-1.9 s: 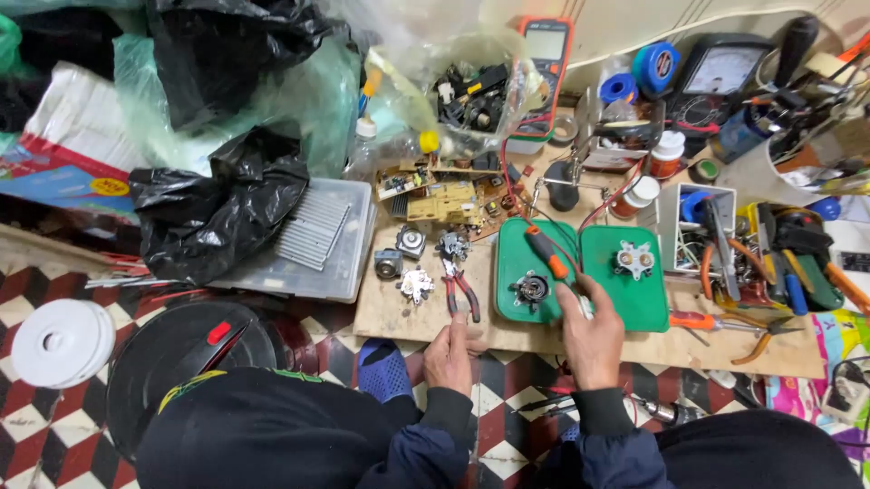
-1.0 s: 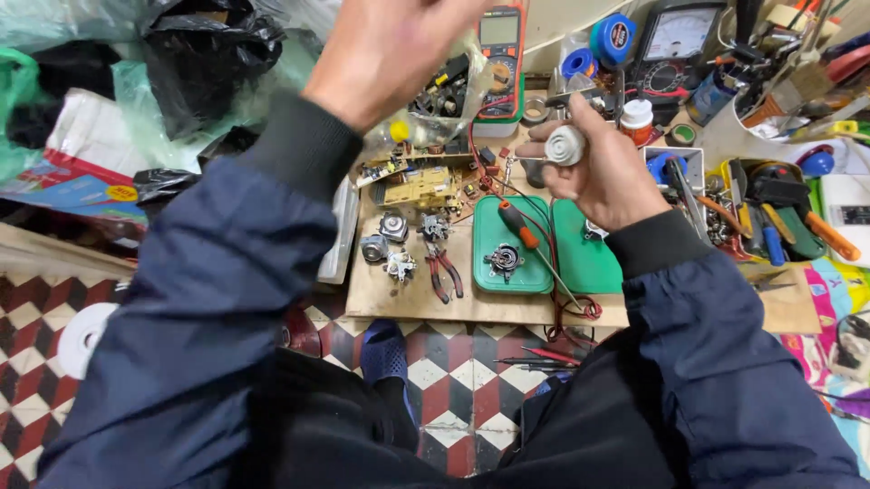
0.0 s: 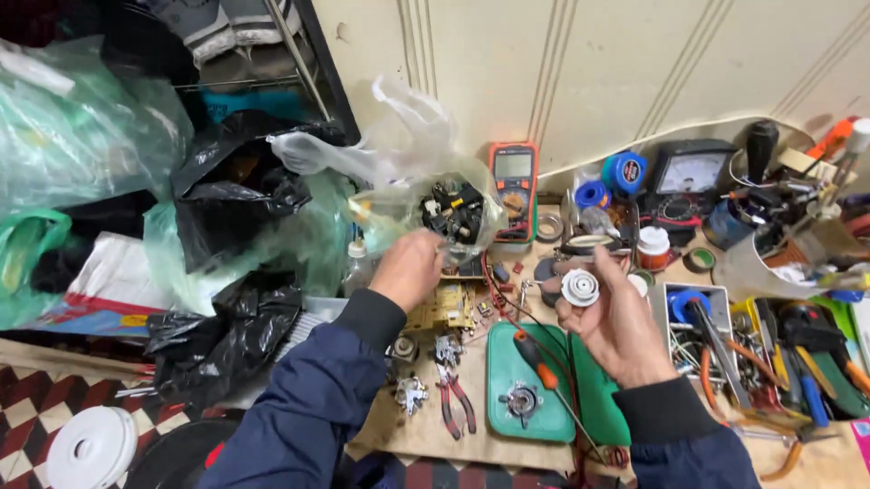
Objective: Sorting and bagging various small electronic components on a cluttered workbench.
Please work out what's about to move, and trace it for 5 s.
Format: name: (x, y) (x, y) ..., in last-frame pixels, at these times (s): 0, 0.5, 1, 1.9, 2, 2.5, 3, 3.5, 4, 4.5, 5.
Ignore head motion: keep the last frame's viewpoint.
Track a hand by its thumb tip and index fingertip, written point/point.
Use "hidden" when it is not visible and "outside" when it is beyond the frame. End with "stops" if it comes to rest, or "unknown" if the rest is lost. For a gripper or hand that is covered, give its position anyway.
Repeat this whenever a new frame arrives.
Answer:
white round kettle connector: (580, 288) (521, 306) (522, 315) hidden hidden hidden hidden hidden hidden hidden hidden
clear yellowish plastic bag of components: (442, 211) (441, 210) (436, 212) (443, 220) (447, 220) (453, 219) (449, 216) (463, 220) stops
left hand: (441, 254)/(444, 246) (454, 240)/(452, 214) (450, 245)/(467, 226) (427, 261)/(416, 223) (430, 260)/(417, 233) (453, 273)/(452, 251) (454, 270)/(451, 263) (475, 245)/(466, 235) (480, 245)/(469, 228) (485, 250)/(474, 235) (462, 248)/(458, 235)
right hand: (603, 247)/(561, 263) (515, 308)/(516, 288) (511, 318)/(514, 296) (490, 260)/(500, 256) (500, 255)/(510, 245) (507, 242)/(517, 225) (508, 248)/(511, 225) stops

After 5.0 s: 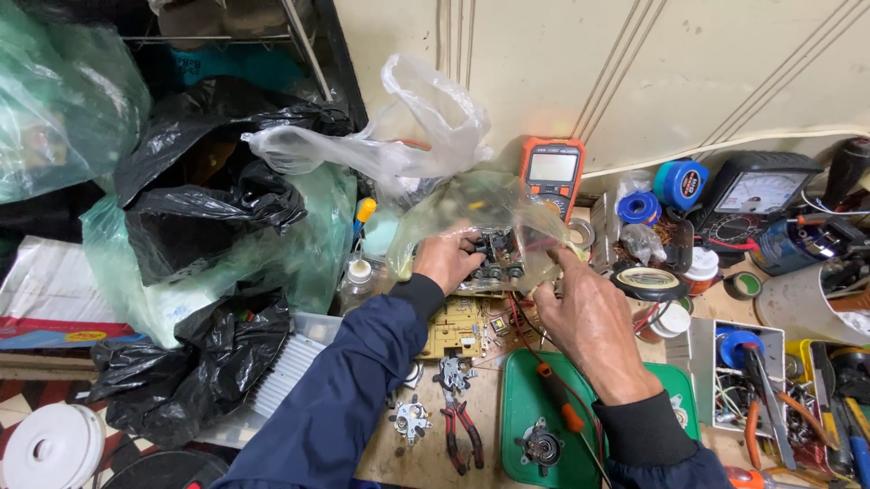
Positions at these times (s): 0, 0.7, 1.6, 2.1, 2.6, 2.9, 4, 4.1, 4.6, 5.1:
white round kettle connector: hidden hidden (606, 484) (613, 468) (604, 456) (602, 457) (592, 455) (591, 455) (587, 458) (583, 462)
clear yellowish plastic bag of components: (483, 231) (477, 231) (475, 260) stops
black kettle thermostat coupler with metal plate: hidden (478, 255) (554, 418) (563, 406) (556, 400) (554, 399) (561, 407) stops
left hand: (479, 260)/(475, 242) (466, 248)/(454, 247) (528, 413)/(525, 372) (528, 401)/(531, 375) (521, 396)/(524, 373) (517, 391)/(520, 374) (542, 437)/(533, 384) (543, 436)/(533, 384) (546, 435)/(529, 385) (548, 437)/(524, 384)
right hand: (552, 289)/(551, 256) (546, 297)/(543, 257) (594, 437)/(559, 425) (600, 418)/(569, 392) (590, 413)/(568, 378) (590, 414)/(566, 380) (590, 411)/(556, 386) (590, 410)/(554, 384) (584, 414)/(544, 389) (579, 420)/(538, 396)

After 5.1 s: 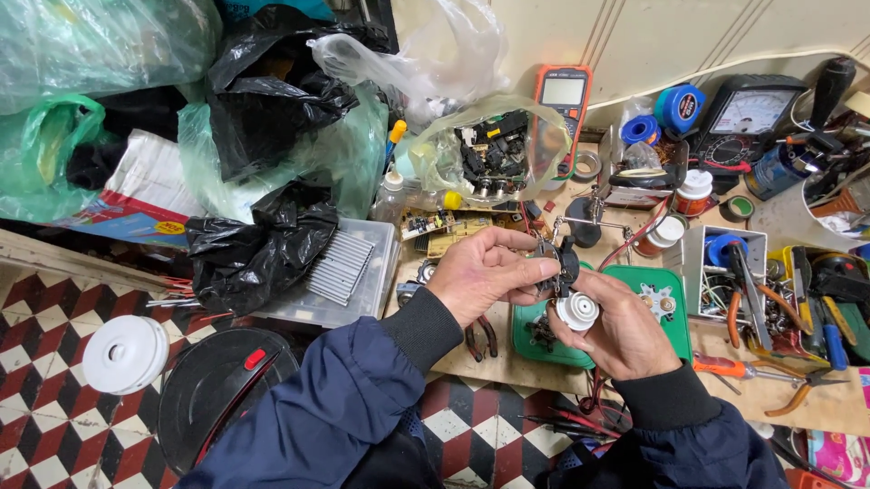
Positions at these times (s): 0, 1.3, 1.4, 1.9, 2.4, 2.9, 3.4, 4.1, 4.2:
white round kettle connector: (578, 311) (578, 300) (577, 301) (581, 300) (583, 300) (589, 299) (592, 306) (608, 299) (605, 308)
black kettle thermostat coupler with metal plate: (563, 266) (552, 258) (549, 256) (559, 252) (560, 252) (563, 253) (560, 252) (514, 280) (507, 302)
left hand: (548, 269)/(529, 249) (533, 264)/(529, 236) (527, 258)/(525, 233) (535, 264)/(537, 238) (528, 258)/(535, 245) (531, 261)/(538, 252) (529, 259)/(530, 252) (496, 294)/(494, 285) (492, 319)/(490, 313)
right hand: (575, 276)/(542, 266) (578, 263)/(557, 260) (576, 260)/(554, 261) (570, 250)/(572, 269) (575, 250)/(570, 263) (597, 255)/(574, 257) (590, 260)/(572, 262) (631, 285)/(601, 267) (624, 302)/(597, 278)

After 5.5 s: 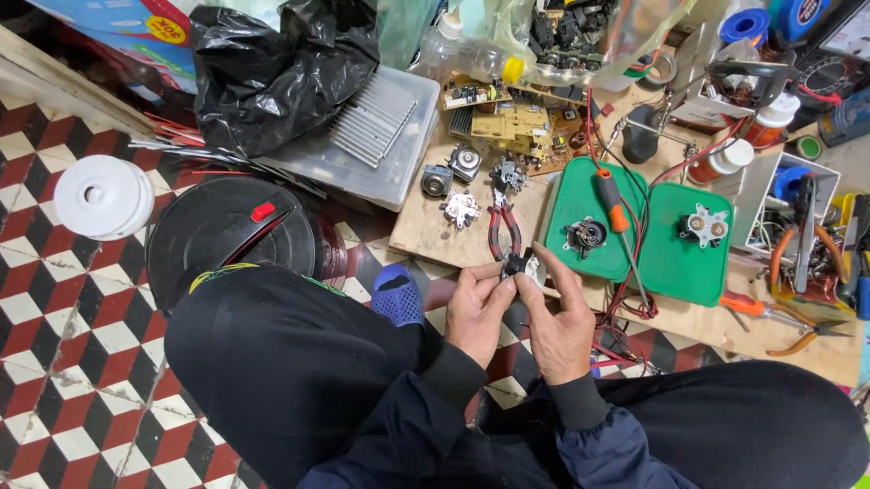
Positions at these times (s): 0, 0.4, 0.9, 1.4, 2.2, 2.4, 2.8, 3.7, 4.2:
white round kettle connector: (534, 269) (526, 272) (536, 274) (548, 277) (549, 282) (546, 279) (545, 280) (528, 273) (527, 274)
black kettle thermostat coupler with metal plate: (514, 266) (512, 267) (522, 271) (532, 275) (530, 282) (528, 281) (525, 281) (513, 274) (516, 275)
left hand: (517, 282)/(507, 267) (504, 279)/(501, 267) (516, 283)/(509, 270) (537, 295)/(522, 256) (529, 279)/(531, 262) (523, 279)/(525, 265) (517, 277)/(520, 267) (498, 273)/(509, 267) (511, 271)/(506, 263)
right hand: (518, 281)/(538, 249) (523, 293)/(537, 257) (534, 291)/(544, 257) (549, 294)/(555, 261) (536, 299)/(554, 262) (536, 300)/(552, 264) (540, 295)/(554, 260) (526, 298)/(536, 257) (532, 291)/(536, 265)

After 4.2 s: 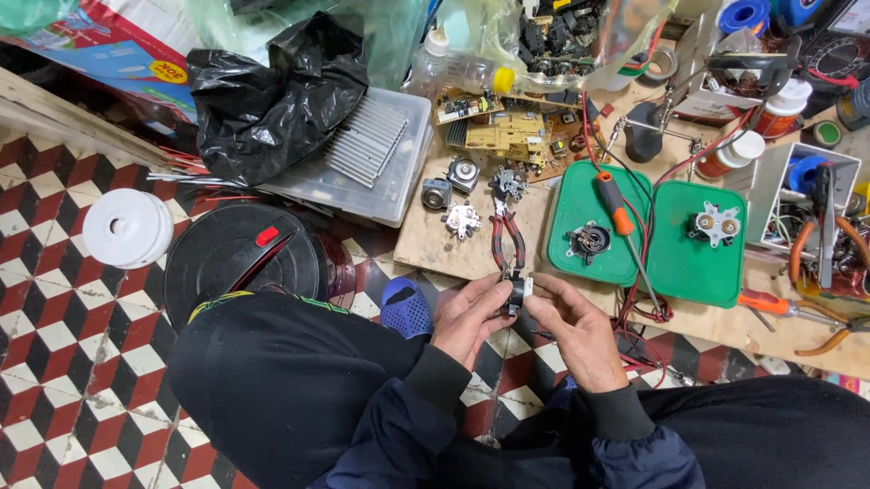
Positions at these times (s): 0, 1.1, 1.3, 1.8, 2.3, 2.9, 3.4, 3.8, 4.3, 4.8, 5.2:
white round kettle connector: (527, 289) (531, 297) (535, 302) (550, 312) (518, 300) (533, 276) (549, 274) (575, 266) (565, 270) (559, 274) (558, 275)
black kettle thermostat coupler with metal plate: (515, 291) (519, 298) (524, 300) (532, 305) (507, 299) (442, 241) stops
dark kettle thermostat coupler with star-shaped plate: (464, 220) (464, 220) (464, 220) (464, 220) (464, 220) (464, 220) (474, 218) (517, 242) (533, 264) stops
left hand: (509, 287)/(507, 278) (507, 299)/(511, 282) (518, 309)/(516, 277) (530, 325)/(536, 281) (494, 293)/(499, 285) (458, 246)/(438, 222) (484, 227)/(467, 199) (500, 241)/(519, 231) (522, 267)/(537, 245) (531, 271)/(532, 246) (530, 277)/(529, 251)
right hand: (532, 306)/(536, 279) (536, 317)/(535, 287) (546, 310)/(536, 295) (565, 303)/(545, 305) (519, 322)/(520, 290) (533, 294)/(543, 265) (553, 289)/(559, 264) (582, 286)/(590, 254) (562, 294)/(579, 255) (554, 291)/(572, 259) (554, 292)/(570, 263)

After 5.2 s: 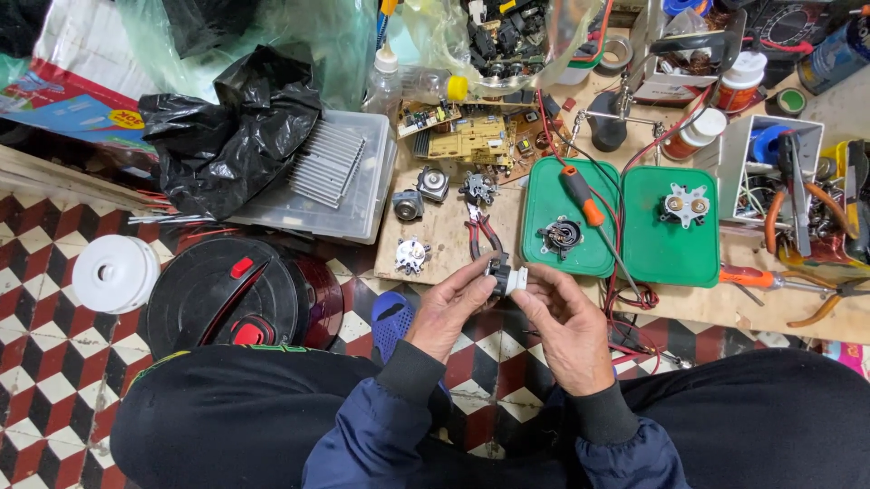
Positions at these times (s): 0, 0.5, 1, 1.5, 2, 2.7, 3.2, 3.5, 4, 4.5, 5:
white round kettle connector: (517, 280) (542, 280) (539, 287) (528, 291) (473, 273) (438, 239) hidden hidden hidden hidden hidden
dark kettle thermostat coupler with star-shaped plate: (499, 276) (487, 267) (488, 271) (476, 270) (364, 257) (369, 255) (424, 251) (438, 250) (493, 186) (532, 127) (496, 148)
left hand: (489, 285)/(488, 257) (461, 274)/(479, 261) (464, 276)/(481, 256) (450, 268)/(468, 258) (362, 261)/(373, 252) (390, 272)/(380, 244) (453, 287)/(413, 223) (458, 292)/(424, 222) (516, 238)/(473, 137) (552, 189)/(491, 84) (514, 190)/(467, 129)
right hand: (513, 297)/(527, 266) (556, 281)/(553, 267) (558, 289)/(545, 270) (549, 290)/(535, 275) (476, 274)/(481, 261) (459, 242)/(465, 223) (468, 269)/(467, 238) (475, 275)/(478, 227) (525, 222)/(524, 164) (557, 165)/(544, 108) (799, 83)/(797, 61)

